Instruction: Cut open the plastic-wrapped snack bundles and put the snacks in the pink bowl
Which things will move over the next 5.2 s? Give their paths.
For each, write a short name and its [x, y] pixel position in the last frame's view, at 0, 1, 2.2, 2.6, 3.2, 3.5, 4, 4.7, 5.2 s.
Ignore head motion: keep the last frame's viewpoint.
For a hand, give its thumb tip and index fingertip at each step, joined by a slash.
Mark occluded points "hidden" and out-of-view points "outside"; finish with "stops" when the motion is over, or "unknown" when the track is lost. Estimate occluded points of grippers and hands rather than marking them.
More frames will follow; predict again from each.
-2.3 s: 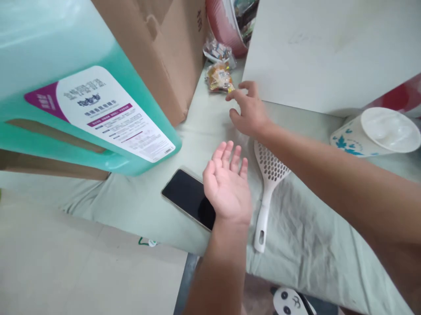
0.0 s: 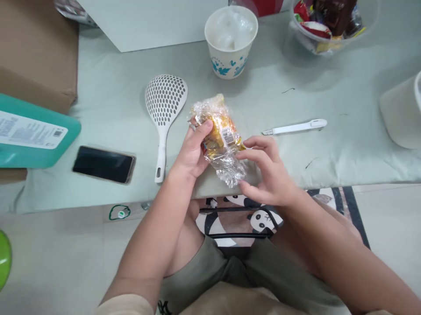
clear plastic wrap of the snack bundle: [218, 138] [226, 129] [227, 118] [224, 117] [211, 109] [210, 112] [209, 118] [211, 111] [233, 120]
white utility knife: [296, 127] [294, 127] [256, 148] [252, 149] [239, 157] [237, 159] [231, 159] [276, 121] [292, 131]
left hand: [215, 118]/[215, 119] [234, 142]/[222, 115] [243, 139]/[233, 121] [239, 136]/[231, 119] [218, 123]/[209, 108] [210, 118]/[203, 106] [194, 109]/[192, 108] [203, 102]/[197, 101] unknown
right hand: [240, 177]/[234, 160] [276, 136]/[269, 124] [251, 143]/[246, 155] [248, 145]/[242, 162] [231, 160]/[231, 174] [228, 159]/[229, 174] [224, 161]/[225, 176] [269, 126]/[268, 118] [245, 143]/[246, 139]

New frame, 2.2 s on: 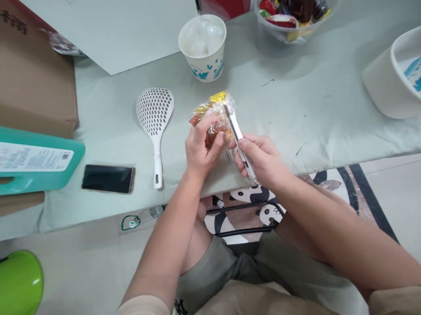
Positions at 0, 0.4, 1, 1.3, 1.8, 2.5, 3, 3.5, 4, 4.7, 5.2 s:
clear plastic wrap of the snack bundle: [214, 118] [210, 119] [195, 115] [195, 117] [197, 123] [198, 118] [221, 122] [206, 130] [219, 151] [233, 148] [228, 149]
white utility knife: [239, 143] [235, 144] [224, 153] [224, 156] [218, 156] [258, 114] [270, 121] stops
left hand: [224, 136]/[215, 120] [220, 134]/[213, 120] [198, 125]/[191, 113] [191, 122]/[186, 112] [178, 116]/[177, 115] [183, 108]/[179, 108] unknown
right hand: [229, 139]/[230, 150] [227, 141]/[228, 158] [216, 158]/[220, 171] [217, 157]/[218, 172] [214, 160]/[217, 174] [253, 119]/[252, 112] [230, 140]/[230, 135] [218, 167]/[216, 171] [238, 145]/[238, 129] [276, 105]/[283, 114] [236, 141]/[249, 145]

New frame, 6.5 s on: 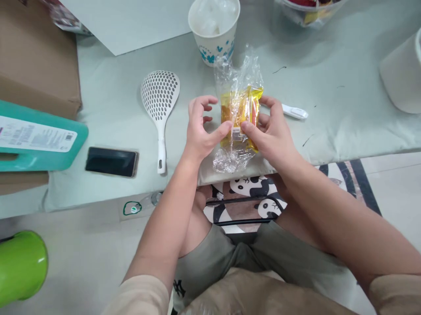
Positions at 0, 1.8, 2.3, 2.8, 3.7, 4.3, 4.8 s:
clear plastic wrap of the snack bundle: [238, 118] [216, 116] [209, 116] [202, 115] [209, 122] [206, 119] [198, 121]
yellow cake packet: [239, 109] [230, 119] [217, 121] [217, 121] [211, 110] stops
small brown snack packet: hidden [200, 126] [200, 126] [200, 126] [207, 130] [213, 134] [213, 134]
long yellow snack bar: hidden [242, 130] [225, 142] [225, 142] [230, 125] [231, 134] [231, 134]
left hand: [233, 124]/[217, 105] [186, 104]/[177, 124] unknown
right hand: [238, 123]/[253, 99] [243, 127]/[244, 115] [253, 123]/[251, 119] [258, 135]/[253, 122] [270, 128]/[263, 132] [259, 141]/[248, 127] [250, 144]/[244, 143]

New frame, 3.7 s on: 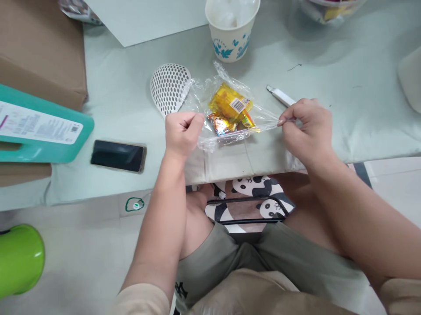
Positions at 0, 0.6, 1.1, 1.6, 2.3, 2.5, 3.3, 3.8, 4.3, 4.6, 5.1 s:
clear plastic wrap of the snack bundle: [227, 116] [227, 111] [215, 114] [243, 119] stops
yellow cake packet: [230, 102] [233, 105] [233, 105] [233, 105] [211, 100] [205, 99] [211, 103] [199, 104] [233, 100] [245, 97] [256, 75]
small brown snack packet: [222, 124] [227, 129] [227, 129] [227, 129] [227, 129] [227, 129] [240, 127] [255, 112] [258, 111] [265, 108] [270, 103]
long yellow snack bar: [247, 120] [248, 129] [248, 129] [248, 129] [244, 119] [245, 115] [244, 105] [256, 92] [278, 77] [286, 77] [290, 58]
left hand: [206, 110]/[185, 137] [214, 119]/[211, 133] [192, 115]/[187, 147] [181, 84]/[178, 107] unknown
right hand: [285, 125]/[277, 129] [273, 138]/[263, 123] [263, 141]/[256, 140] [260, 131]/[257, 121] [248, 139]/[245, 109] [255, 132]/[252, 107] [239, 139]/[235, 114] [255, 128]/[249, 105] [248, 135]/[258, 99] [239, 144]/[267, 96] [249, 127]/[263, 95]

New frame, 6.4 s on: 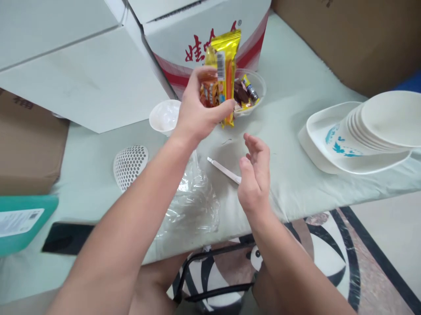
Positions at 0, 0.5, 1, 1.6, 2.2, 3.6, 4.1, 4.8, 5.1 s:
clear plastic wrap of the snack bundle: [189, 199] [189, 199] [189, 199] [189, 199] [185, 214] [187, 206] [188, 207] [186, 209] [176, 207]
yellow cake packet: [212, 61] hidden hidden [223, 86] [223, 86] [223, 86] [223, 86] [223, 86] hidden
small brown snack packet: [209, 94] hidden hidden [235, 87] [235, 87] [235, 87] [235, 87] hidden hidden
long yellow snack bar: [227, 77] hidden hidden [239, 101] stops
right hand: [241, 160]/[246, 137] [236, 158]/[241, 139] [234, 161]/[236, 146] [211, 175]/[212, 162] [185, 189]/[189, 194] [212, 174]/[215, 188] [210, 178]/[211, 191] [202, 182]/[205, 192] [196, 199]/[199, 186]

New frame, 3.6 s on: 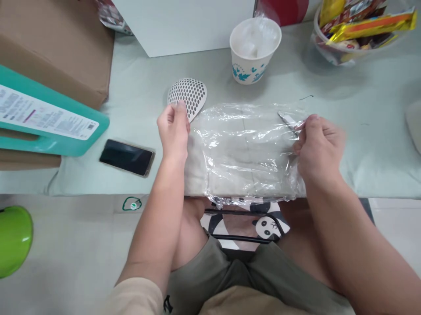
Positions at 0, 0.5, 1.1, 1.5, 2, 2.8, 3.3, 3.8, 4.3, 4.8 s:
clear plastic wrap of the snack bundle: [245, 151] [244, 153] [241, 154] [228, 151] [230, 151] [227, 152] [237, 143] [278, 180] [244, 161] [242, 154]
left hand: [186, 100]/[192, 115] [206, 107]/[203, 109] [201, 102]/[198, 104] [174, 95]/[173, 98] [166, 95]/[168, 97] [162, 96]/[165, 98] [166, 101]/[166, 103] [197, 97]/[207, 107] [239, 124]/[212, 129] [212, 101]/[195, 122]
right hand: [305, 114]/[299, 133] [302, 118]/[293, 136] [291, 121]/[283, 136] [263, 144]/[266, 132] [277, 134]/[280, 121] [263, 167]/[263, 160] [291, 142]/[299, 140] [296, 177]/[294, 184] [273, 139]/[269, 142] [287, 124]/[283, 136]

